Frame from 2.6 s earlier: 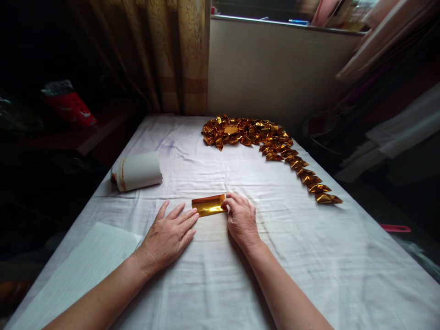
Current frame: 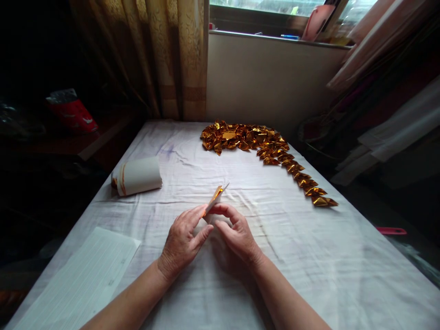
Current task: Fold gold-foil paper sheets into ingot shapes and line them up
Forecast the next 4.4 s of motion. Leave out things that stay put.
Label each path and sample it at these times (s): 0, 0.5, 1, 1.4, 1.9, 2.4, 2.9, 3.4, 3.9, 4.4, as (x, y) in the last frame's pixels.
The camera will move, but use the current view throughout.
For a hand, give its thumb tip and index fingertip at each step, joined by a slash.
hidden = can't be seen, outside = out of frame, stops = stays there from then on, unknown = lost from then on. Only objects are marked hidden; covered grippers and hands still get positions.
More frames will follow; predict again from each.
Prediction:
gold foil paper sheet with white back: (214, 201) (217, 208) (211, 205) (209, 213) stops
left hand: (210, 225)/(210, 209) (195, 215)/(203, 210) (198, 219)/(203, 214) (196, 226)/(200, 225) (201, 226)/(201, 225) (199, 221)/(196, 222) (201, 222)/(206, 219) (210, 234)/(216, 225) (206, 231)/(210, 226) (202, 230)/(204, 229)
right hand: (219, 220)/(212, 209) (228, 210)/(229, 190) (225, 210)/(219, 209) (224, 222)/(216, 219) (226, 218)/(222, 218) (223, 213)/(225, 217) (224, 213)/(223, 199) (221, 214)/(222, 199) (224, 213)/(225, 196) (227, 211)/(221, 197)

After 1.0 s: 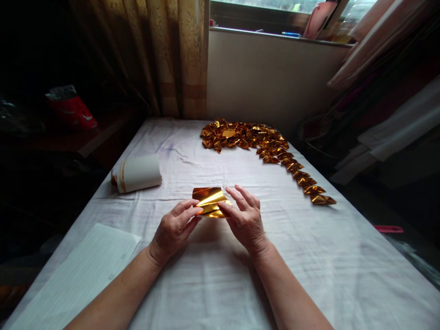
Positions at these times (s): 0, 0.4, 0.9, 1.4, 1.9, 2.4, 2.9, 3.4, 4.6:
left hand: (197, 216)/(203, 211) (196, 223)/(199, 222) (200, 223)/(200, 223) (198, 218)/(196, 219) (200, 220)/(206, 217) (209, 232)/(215, 222) (205, 229)/(210, 224) (202, 227)/(203, 227) (194, 220)/(193, 203)
right hand: (224, 208)/(219, 206) (223, 220)/(215, 217) (225, 216)/(221, 216) (223, 211)/(224, 215) (223, 211)/(222, 198) (220, 212)/(222, 197) (224, 211)/(225, 194) (226, 209)/(221, 195) (220, 219)/(222, 200)

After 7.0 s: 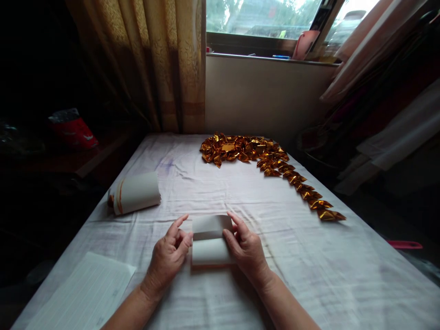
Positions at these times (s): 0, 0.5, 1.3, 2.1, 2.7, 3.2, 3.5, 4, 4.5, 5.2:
gold foil paper sheet with white back: (211, 239) (214, 236) (211, 234) (210, 235) (209, 235) (209, 231) (205, 231) stops
left hand: (190, 234)/(190, 220) (209, 269)/(214, 238) (202, 257)/(211, 243) (196, 241)/(202, 234) (198, 250)/(206, 236) (199, 255)/(210, 235) (201, 256)/(213, 240) (206, 259)/(213, 240) stops
right hand: (227, 230)/(226, 213) (233, 230)/(229, 208) (223, 246)/(214, 241) (224, 231)/(220, 235) (224, 231)/(221, 233) (224, 231)/(220, 230) (223, 231)/(220, 230) (223, 232)/(220, 230) (223, 231)/(220, 224) (216, 235)/(219, 232)

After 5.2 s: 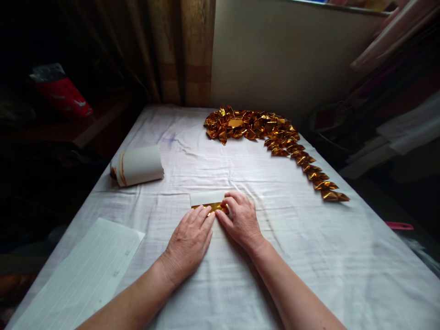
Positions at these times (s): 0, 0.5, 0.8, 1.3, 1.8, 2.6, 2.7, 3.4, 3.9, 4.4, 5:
gold foil paper sheet with white back: (209, 203) (210, 204) (209, 204) (207, 205) (208, 208) (203, 211) (202, 212) (217, 222) (221, 215) (221, 213) (217, 213)
left hand: (210, 229)/(215, 214) (214, 231)/(220, 216) (206, 235)/(212, 217) (189, 237)/(196, 219) (191, 227)/(193, 224) (196, 234)/(199, 225) (196, 233)/(198, 224) (211, 240)/(216, 234) (214, 232)/(209, 231) (216, 236)/(212, 230) (209, 225)/(206, 227)
right hand: (219, 210)/(221, 207) (227, 207)/(220, 206) (226, 207)/(220, 206) (226, 207)/(220, 206) (228, 207)/(220, 204) (201, 233)/(201, 208) (201, 232)/(202, 207) (226, 228)/(220, 214) (215, 234)/(214, 229) (217, 233)/(213, 228) (217, 222)/(217, 226)

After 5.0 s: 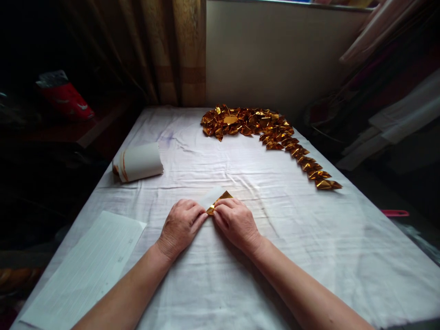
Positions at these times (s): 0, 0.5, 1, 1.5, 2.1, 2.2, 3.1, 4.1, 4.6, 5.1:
left hand: (206, 214)/(204, 217) (206, 211)/(202, 215) (205, 211)/(202, 215) (205, 212)/(202, 215) (202, 216)/(210, 212) (210, 222)/(216, 215) (208, 214)/(209, 210) (207, 216)/(200, 214) stops
right hand: (214, 211)/(214, 215) (214, 209)/(214, 212) (214, 209)/(215, 213) (215, 210)/(214, 212) (217, 210)/(215, 213) (217, 210)/(215, 212) (222, 214)/(213, 205) (217, 219)/(215, 220) (216, 212)/(220, 217) (216, 212)/(217, 213)

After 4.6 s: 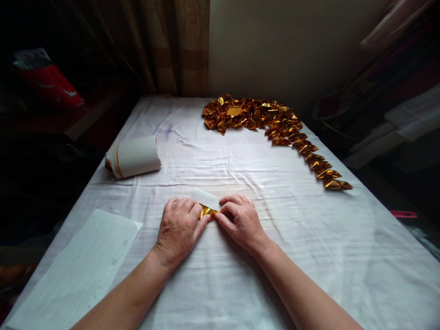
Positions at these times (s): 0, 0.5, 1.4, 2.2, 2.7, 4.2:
left hand: (207, 215)/(202, 215) (209, 216)/(202, 215) (208, 216)/(202, 214) (194, 213)/(197, 207) (202, 214)/(201, 212) (201, 208)/(201, 207)
right hand: (217, 212)/(221, 217) (217, 213)/(218, 214) (223, 210)/(216, 212) (210, 224)/(208, 216) (217, 215)/(214, 214) (223, 202)/(222, 205)

